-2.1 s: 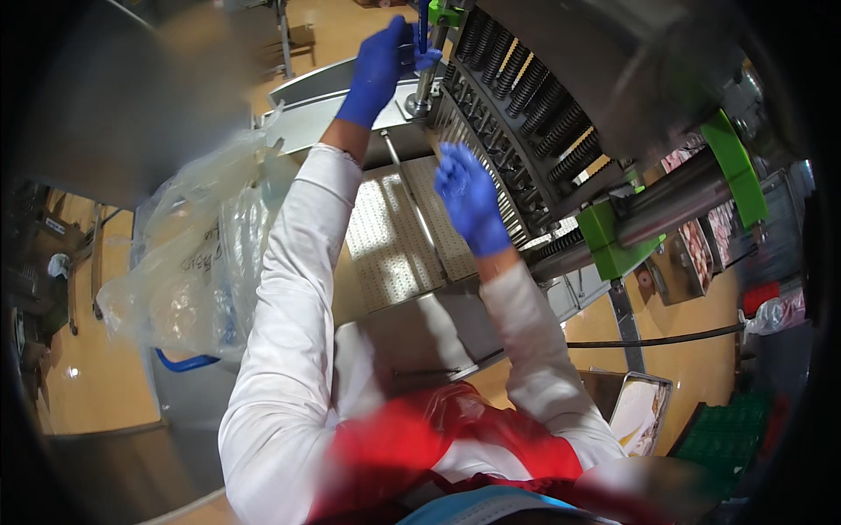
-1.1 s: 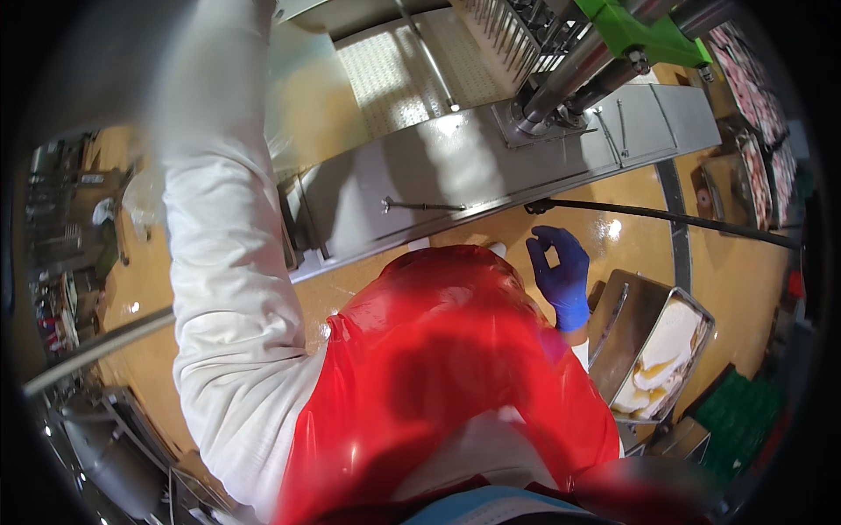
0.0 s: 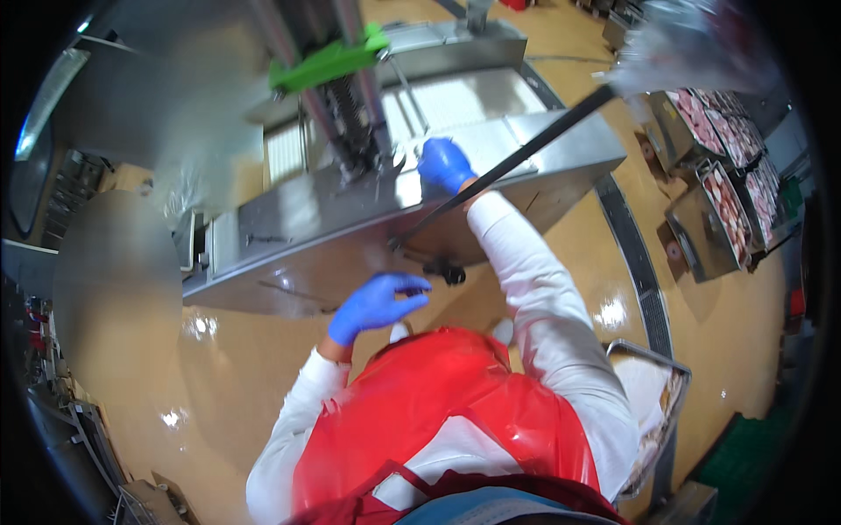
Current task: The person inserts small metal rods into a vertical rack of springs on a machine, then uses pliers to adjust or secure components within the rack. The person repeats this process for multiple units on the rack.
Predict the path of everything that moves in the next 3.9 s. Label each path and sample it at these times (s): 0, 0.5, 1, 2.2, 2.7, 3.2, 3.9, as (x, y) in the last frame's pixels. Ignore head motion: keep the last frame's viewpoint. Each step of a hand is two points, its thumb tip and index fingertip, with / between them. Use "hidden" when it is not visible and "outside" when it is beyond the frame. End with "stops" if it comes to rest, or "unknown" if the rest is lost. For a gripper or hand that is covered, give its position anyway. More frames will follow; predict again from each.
thin metal needle rod: (454, 167) (479, 180) (468, 160) (464, 163) stops
left hand: (423, 301)/(425, 288) (480, 182)/(481, 167) (461, 162)/(456, 153) (456, 183)/(452, 165) (460, 182)/(452, 165) (451, 166)/(450, 176) (454, 170)/(454, 181)
right hand: (420, 157)/(427, 158) (500, 180)/(493, 177) (485, 158)/(487, 155) (469, 150)/(466, 154) (462, 149)/(462, 152) (465, 150)/(460, 148) (471, 147)/(465, 146)

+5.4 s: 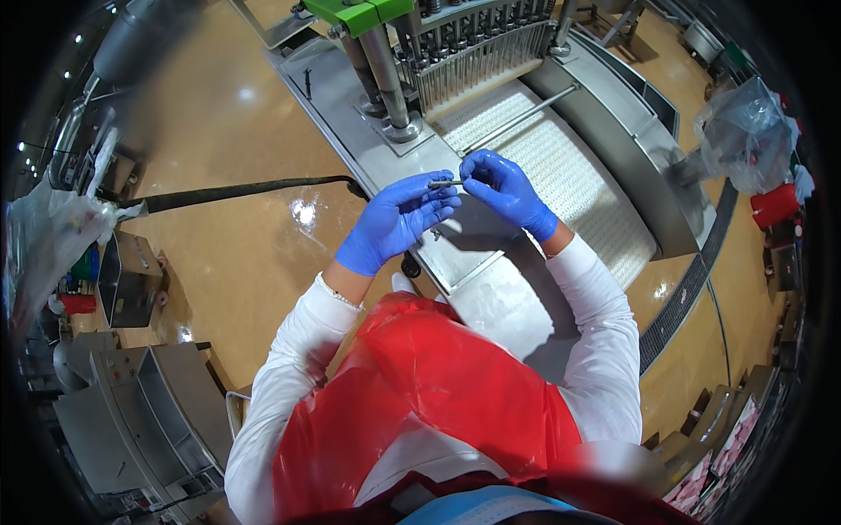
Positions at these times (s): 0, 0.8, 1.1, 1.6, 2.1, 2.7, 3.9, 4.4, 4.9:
thin metal needle rod: (449, 184) (445, 88) (441, 84) hidden hidden hidden hidden hidden hidden
left hand: (418, 181)/(447, 177) (407, 134)/(413, 131) (421, 127)/(422, 122) (442, 61)/(438, 59) (435, 46)/(433, 42) (438, 47)/(436, 42) (422, 9)/(424, 7) outside/(437, 3) (417, 72)/(439, 88)
right hand: (465, 186)/(462, 176) (449, 99)/(451, 94) (442, 92)/(443, 87) (432, 77)/(433, 71) (440, 76)/(432, 79) (431, 67)/(422, 74) (426, 58)/(422, 68) (423, 60)/(419, 70) (448, 64)/(438, 68)

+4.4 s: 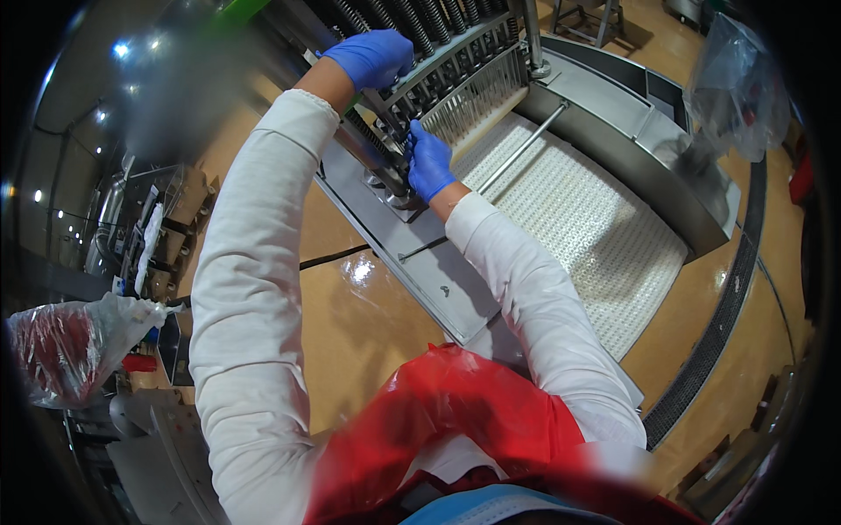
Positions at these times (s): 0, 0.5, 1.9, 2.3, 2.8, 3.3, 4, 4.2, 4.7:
left hand: (384, 68)/(401, 69) (410, 135)/(437, 144) (407, 123)/(421, 122) (409, 153)/(420, 150) (420, 153)/(431, 146) (441, 138)/(441, 128) (433, 141)/(436, 131) (430, 142)/(433, 132) (422, 133)/(427, 124)
right hand: (413, 122)/(411, 133) (437, 120)/(428, 126) (431, 140)/(432, 136) (425, 138)/(426, 134) (420, 135)/(421, 135) (420, 114)/(430, 113) (414, 113)/(421, 112) (413, 114)/(419, 112) (406, 92)/(404, 82)

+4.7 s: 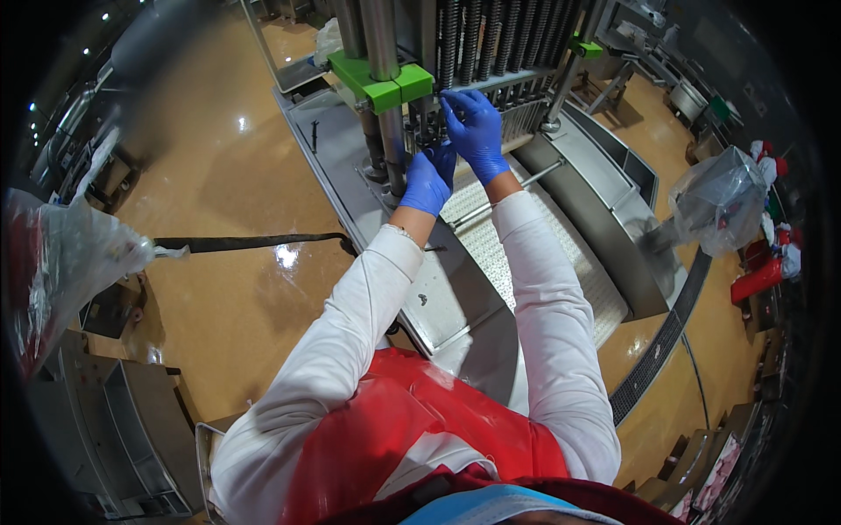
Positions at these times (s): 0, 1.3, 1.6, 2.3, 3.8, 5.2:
right hand: (444, 104)/(446, 94) (448, 97)/(448, 90) (446, 95)/(447, 85) (444, 258)/(442, 252) (450, 92)/(442, 86) (447, 94)/(443, 88)

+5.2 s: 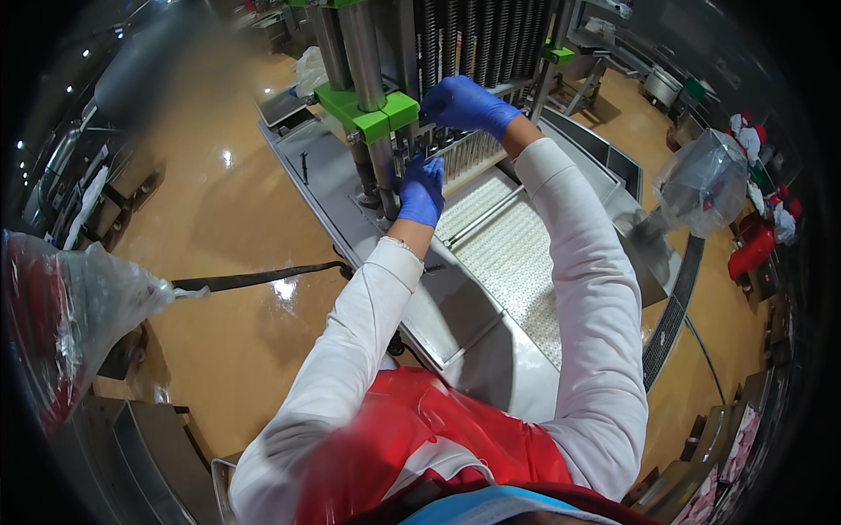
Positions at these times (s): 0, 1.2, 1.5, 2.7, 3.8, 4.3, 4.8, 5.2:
right hand: (428, 115)/(423, 110) (452, 126)/(433, 124) (442, 131)/(423, 126) (418, 122)/(418, 118) (439, 118)/(431, 120) (432, 114)/(427, 116) (424, 122)/(434, 122) (436, 120)/(429, 116)

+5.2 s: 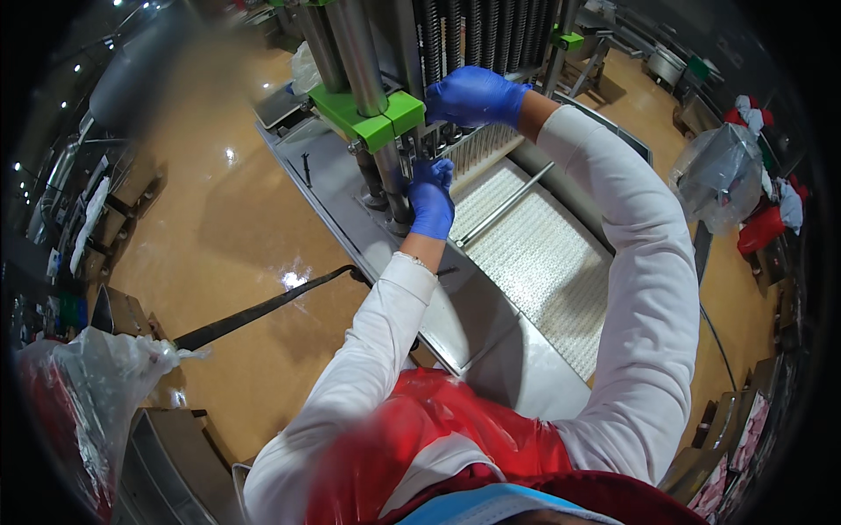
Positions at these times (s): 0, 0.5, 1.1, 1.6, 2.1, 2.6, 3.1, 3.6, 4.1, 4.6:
right hand: (444, 115)/(436, 111) (448, 104)/(423, 107) (432, 113)/(439, 112) (442, 114)/(431, 110) (447, 113)/(433, 113) (447, 118)/(445, 114) (430, 113)/(440, 109) (448, 110)/(435, 108) (426, 119)/(438, 114) (448, 105)/(426, 109)

